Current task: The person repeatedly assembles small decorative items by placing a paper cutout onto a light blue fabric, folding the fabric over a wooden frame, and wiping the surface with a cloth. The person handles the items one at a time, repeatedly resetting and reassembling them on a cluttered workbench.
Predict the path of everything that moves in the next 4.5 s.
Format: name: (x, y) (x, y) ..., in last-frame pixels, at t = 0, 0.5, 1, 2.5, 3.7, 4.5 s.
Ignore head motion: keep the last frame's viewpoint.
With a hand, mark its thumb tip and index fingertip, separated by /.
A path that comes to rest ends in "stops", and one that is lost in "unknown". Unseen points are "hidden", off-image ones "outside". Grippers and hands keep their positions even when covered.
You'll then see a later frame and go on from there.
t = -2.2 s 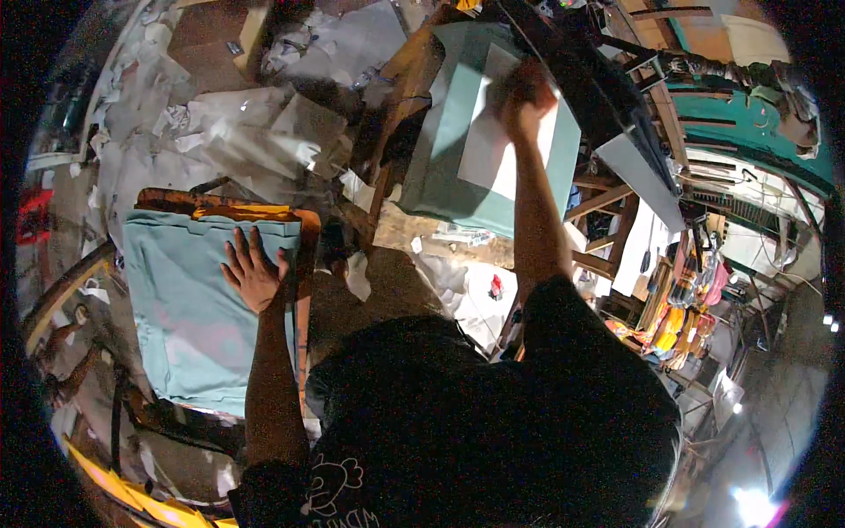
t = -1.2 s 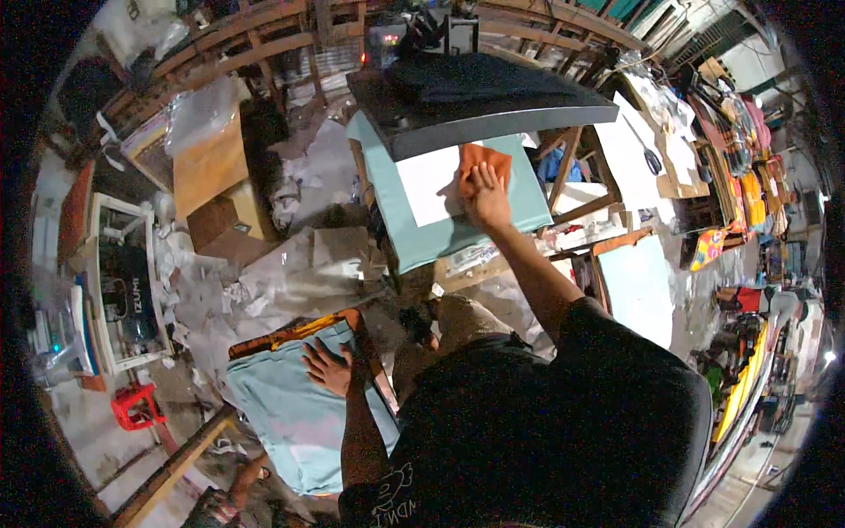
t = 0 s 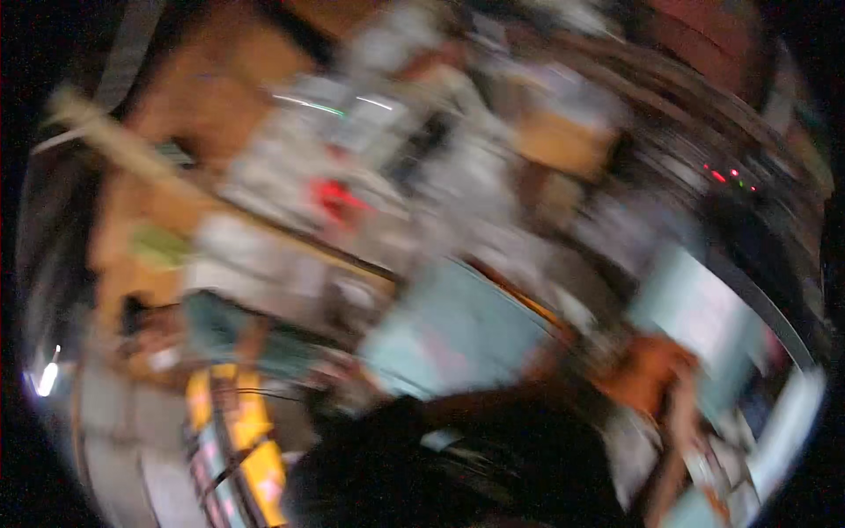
orange wiping cloth: (643, 374) (625, 389) (800, 373) (765, 266) (765, 266) hidden
white paper sheet: (697, 306) (697, 306) (697, 306) (697, 306) (661, 486) hidden
light blue fabric with bunny print: (696, 321) (696, 321) (696, 321) (673, 334) (647, 492) hidden
left hand: (542, 356)/(534, 334) (619, 438)/(632, 424) (455, 516)/(479, 515) (588, 323)/(582, 330) (552, 258)/(573, 247) unknown
right hand: (669, 358)/(668, 346) (658, 376)/(643, 372) unknown

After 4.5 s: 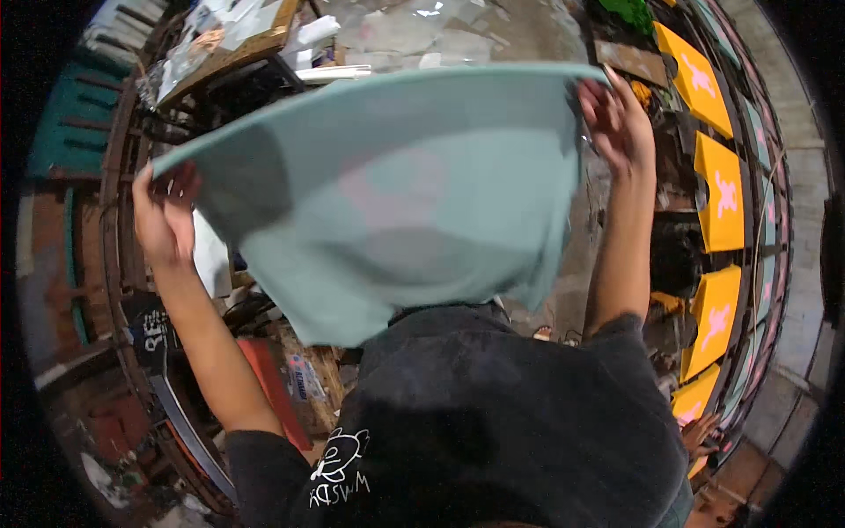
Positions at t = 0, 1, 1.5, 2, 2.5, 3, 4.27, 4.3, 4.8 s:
white paper sheet: hidden (400, 119) (397, 105) (393, 89) (389, 71) (401, 118) (403, 133) stops
light blue fabric with bunny print: (393, 198) (408, 136) (388, 70) outside (390, 77) (405, 133) (406, 147) stops
left hand: (145, 176)/(160, 161) (294, 208)/(304, 209) (239, 93)/(255, 87) (218, 31)/(235, 22) (232, 118)/(249, 112) (280, 211)/(292, 209) (305, 231)/(312, 232) (305, 233)/(312, 234) (311, 242)/(316, 249)
right hand: (613, 75)/(593, 72) (530, 169)/(528, 177) (548, 59)/(531, 62) outside (569, 77)/(553, 80) (554, 171)/(549, 180) (539, 184)/(536, 195) (538, 186)/(536, 197) (534, 200)/(536, 211)

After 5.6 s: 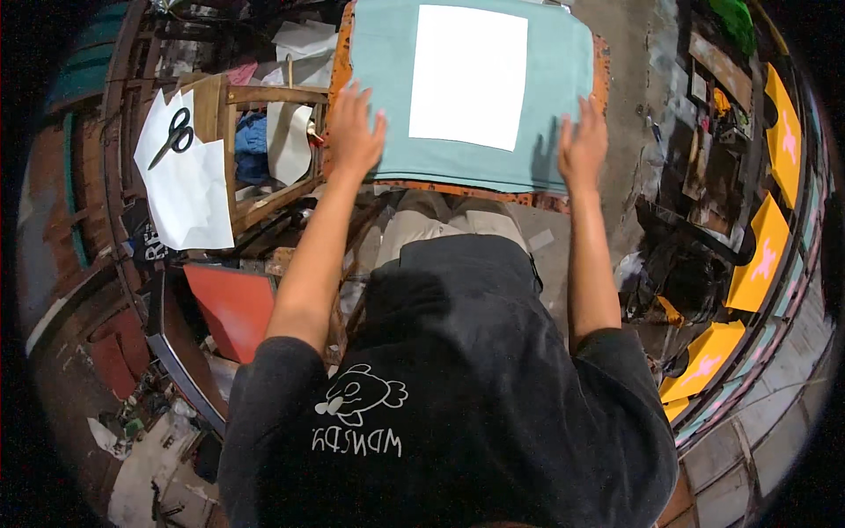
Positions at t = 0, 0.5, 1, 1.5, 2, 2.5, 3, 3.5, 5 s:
left hand: (382, 115)/(372, 93) (388, 110)/(370, 84) (403, 42)/(400, 19) (376, 40)/(353, 22) (405, 152)/(392, 108) (406, 188)/(387, 128) (410, 250)/(398, 223) (367, 360)/(361, 359) (382, 396)/(386, 392)
right hand: (565, 120)/(580, 104) (557, 117)/(581, 97) (535, 53)/(546, 30) (596, 58)/(621, 50) (578, 133)/(613, 130) (572, 182)/(604, 168) (467, 212)/(468, 193) (431, 210)/(423, 203) (386, 253)/(386, 251)

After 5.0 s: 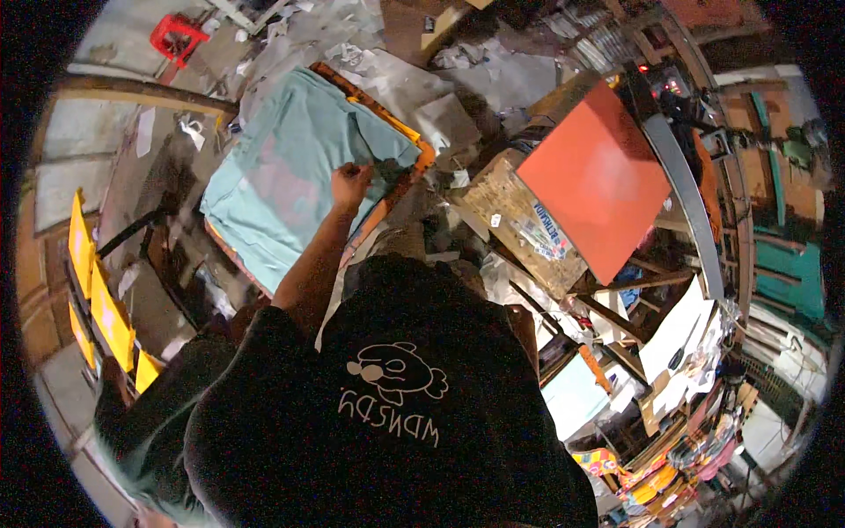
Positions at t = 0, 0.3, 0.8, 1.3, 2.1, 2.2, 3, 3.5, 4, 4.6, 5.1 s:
light blue fabric with bunny print: (297, 178) (294, 181) (270, 192) (353, 199) (574, 350) (580, 367) (667, 252) (623, 182) (604, 185) stops
left hand: (368, 169)/(366, 173) (326, 218)/(324, 221) (180, 247)/(191, 226) (196, 120)/(213, 90) (343, 92)/(388, 51) (299, 79)/(359, 37) outside (523, 100)/(520, 98) (477, 112)/(476, 110) (437, 144)/(433, 142) (466, 300)/(464, 296)
right hand: (507, 311)/(504, 306) (449, 239)/(452, 226) (268, 252)/(271, 228) (448, 218)/(456, 201) (608, 412)/(617, 402) (616, 426)/(628, 415) (754, 344)/(753, 337) (640, 278)/(647, 275) (624, 298)/(630, 294) (571, 305)/(579, 301) (508, 382)/(507, 384)

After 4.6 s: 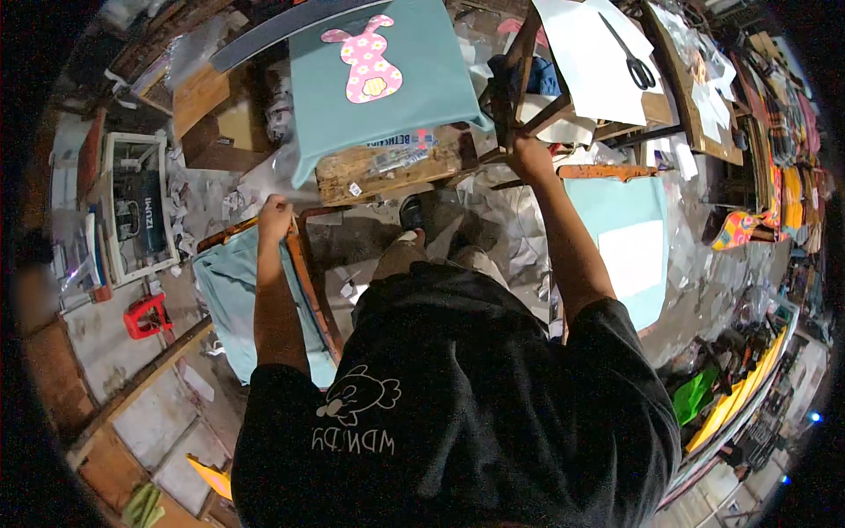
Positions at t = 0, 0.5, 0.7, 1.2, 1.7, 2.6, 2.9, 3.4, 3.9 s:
white paper sheet: (631, 259) (631, 259) (631, 259) (661, 284) (681, 255) (685, 255) (638, 253) (611, 239) (613, 226)
left hand: (285, 198)/(285, 199) (425, 254)/(422, 254) (484, 235)/(486, 231) (553, 274)/(576, 269) (554, 276)/(578, 272) (648, 181)/(622, 193) (592, 222)/(585, 212) (566, 216)/(566, 200) (554, 193)/(549, 192)
right hand: (512, 159)/(514, 147) (545, 271)/(551, 273) (599, 294)/(585, 294) (602, 277)/(590, 271) (674, 251)/(673, 249) (618, 265)/(610, 262) (584, 276)/(580, 278) (602, 324)/(618, 335) (614, 272)/(633, 268)

